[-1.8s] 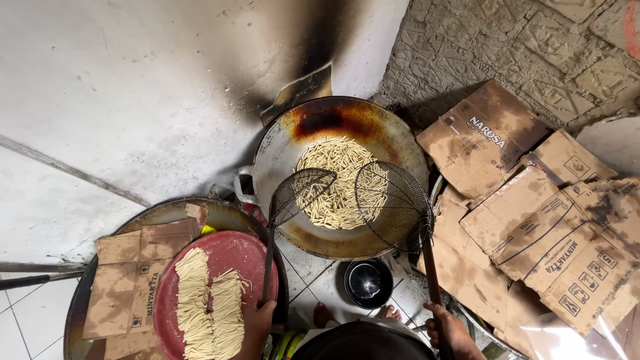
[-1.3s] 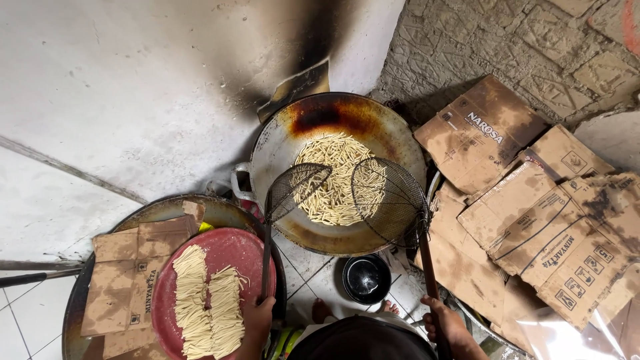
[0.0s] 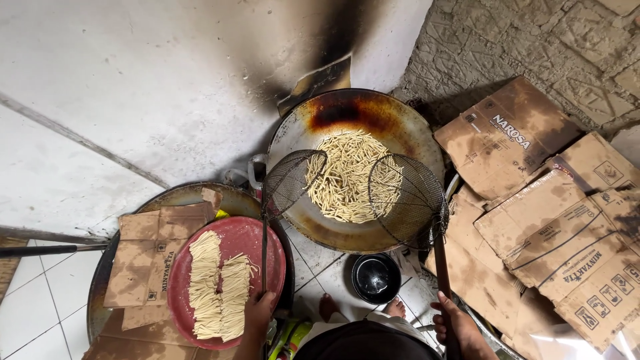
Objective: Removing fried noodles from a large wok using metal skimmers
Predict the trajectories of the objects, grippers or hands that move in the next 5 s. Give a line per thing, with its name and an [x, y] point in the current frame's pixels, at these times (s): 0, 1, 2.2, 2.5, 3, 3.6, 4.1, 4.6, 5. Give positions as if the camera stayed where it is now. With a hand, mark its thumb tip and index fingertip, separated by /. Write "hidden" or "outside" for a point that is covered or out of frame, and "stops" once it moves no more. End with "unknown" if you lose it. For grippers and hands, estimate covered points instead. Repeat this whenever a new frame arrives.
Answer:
right hand: [439, 292]/[432, 307] [446, 281]/[441, 298] stops

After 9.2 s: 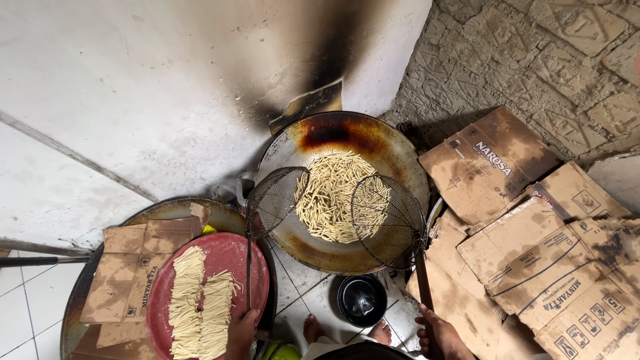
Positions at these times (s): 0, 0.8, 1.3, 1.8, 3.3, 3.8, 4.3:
left hand: [257, 310]/[257, 316] [257, 309]/[256, 317] [256, 310]/[257, 315] [256, 310]/[258, 316] [263, 309]/[265, 316] [275, 315]/[273, 319] [280, 320]/[282, 323]
right hand: [422, 304]/[417, 322] [422, 304]/[418, 321] [422, 304]/[418, 321] [422, 304]/[418, 321] [418, 299]/[416, 313] [425, 299]/[422, 315] [426, 307]/[420, 302]

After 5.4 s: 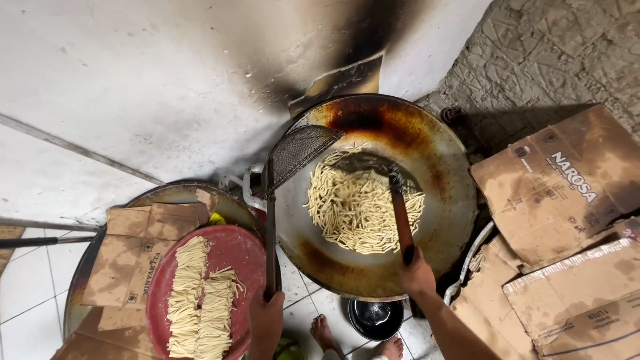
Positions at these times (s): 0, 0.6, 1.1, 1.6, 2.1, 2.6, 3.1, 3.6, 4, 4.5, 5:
small wire skimmer with dark handle: [297, 155] [301, 166] [308, 178] [303, 170] [299, 163] [295, 157] [289, 159] [290, 163] [292, 160] [285, 153] [301, 159]
large wire skimmer with wooden handle: [374, 170] [432, 173] [419, 204] [371, 209] [352, 204] [341, 215] [337, 225] [359, 194] [358, 196] [354, 187] [368, 186]
batch of fried noodles: [362, 205] [363, 204] [354, 197] [336, 202] [353, 199] [353, 196] [350, 196] [366, 188] [360, 192] [361, 189] [367, 196]
left hand: [279, 296]/[275, 301] [287, 272]/[284, 272] [282, 286]/[281, 286] [293, 280]/[292, 281] [291, 273]/[288, 278] [279, 271]/[279, 275] [266, 278]/[265, 277] [261, 282]/[260, 282] [264, 282]/[263, 279] [265, 276]/[264, 275] [281, 282]/[281, 284]
right hand: [400, 259]/[411, 249] [439, 261]/[448, 254] [406, 282]/[401, 289] [379, 303]/[379, 301] [383, 339]/[387, 326] outside/[392, 333] [384, 359]/[389, 330] [388, 311]/[398, 286] [393, 312]/[394, 287] [384, 285]/[384, 268] [405, 295]/[409, 262]

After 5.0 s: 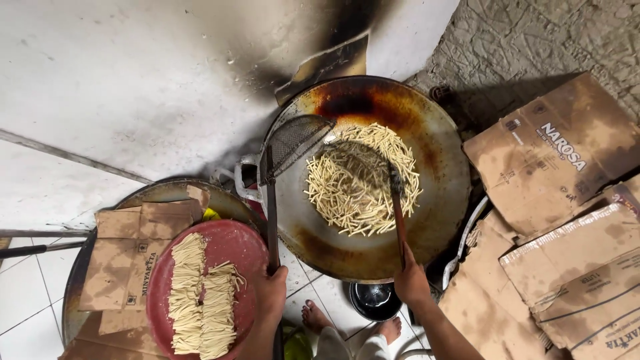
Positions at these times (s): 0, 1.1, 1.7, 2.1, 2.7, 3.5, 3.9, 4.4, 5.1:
small wire skimmer with dark handle: [292, 147] [293, 151] [320, 92] [321, 111] [302, 172] [291, 216] [295, 215] stops
large wire skimmer with wooden handle: [362, 170] [371, 171] [385, 160] [382, 194] [385, 226] [391, 252] [394, 248] [394, 246] [389, 244]
left hand: [281, 272]/[282, 274] [287, 272]/[286, 274] [287, 283]/[285, 282] [277, 306]/[278, 305] [271, 331]/[270, 319] outside [260, 358]/outside [263, 347]/[260, 353] [261, 344]/[261, 350]
right hand: [406, 276]/[407, 242] [419, 265]/[417, 234] [446, 317]/[455, 304] [450, 358]/[462, 339] outside outside outside outside outside

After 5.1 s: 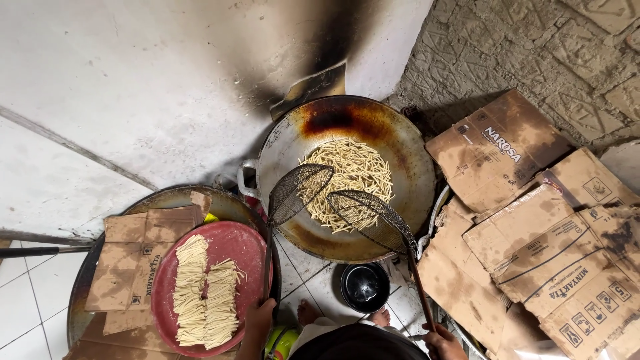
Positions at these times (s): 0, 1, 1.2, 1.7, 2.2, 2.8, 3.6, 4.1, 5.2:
small wire skimmer with dark handle: [296, 193] [296, 192] [295, 191] [294, 192] [288, 192] [290, 192] [290, 178] [273, 152] [275, 158]
large wire skimmer with wooden handle: [372, 221] [380, 214] [380, 214] [379, 214] [378, 214] [379, 214] [355, 220] [334, 194] [354, 199]
left hand: [270, 304]/[270, 308] [272, 300]/[274, 304] [272, 300]/[274, 303] [271, 303]/[270, 308] [271, 303]/[270, 309] [271, 304]/[270, 308] [271, 296]/[273, 300] [262, 284]/[263, 286] [258, 279]/[260, 280]
right hand: [425, 337]/[420, 327] [424, 314]/[428, 323] [424, 313]/[426, 322] [424, 313]/[431, 325] [423, 312]/[431, 325] [423, 312]/[430, 322] [400, 298]/[406, 291] [361, 249]/[365, 254] [385, 277]/[392, 267]

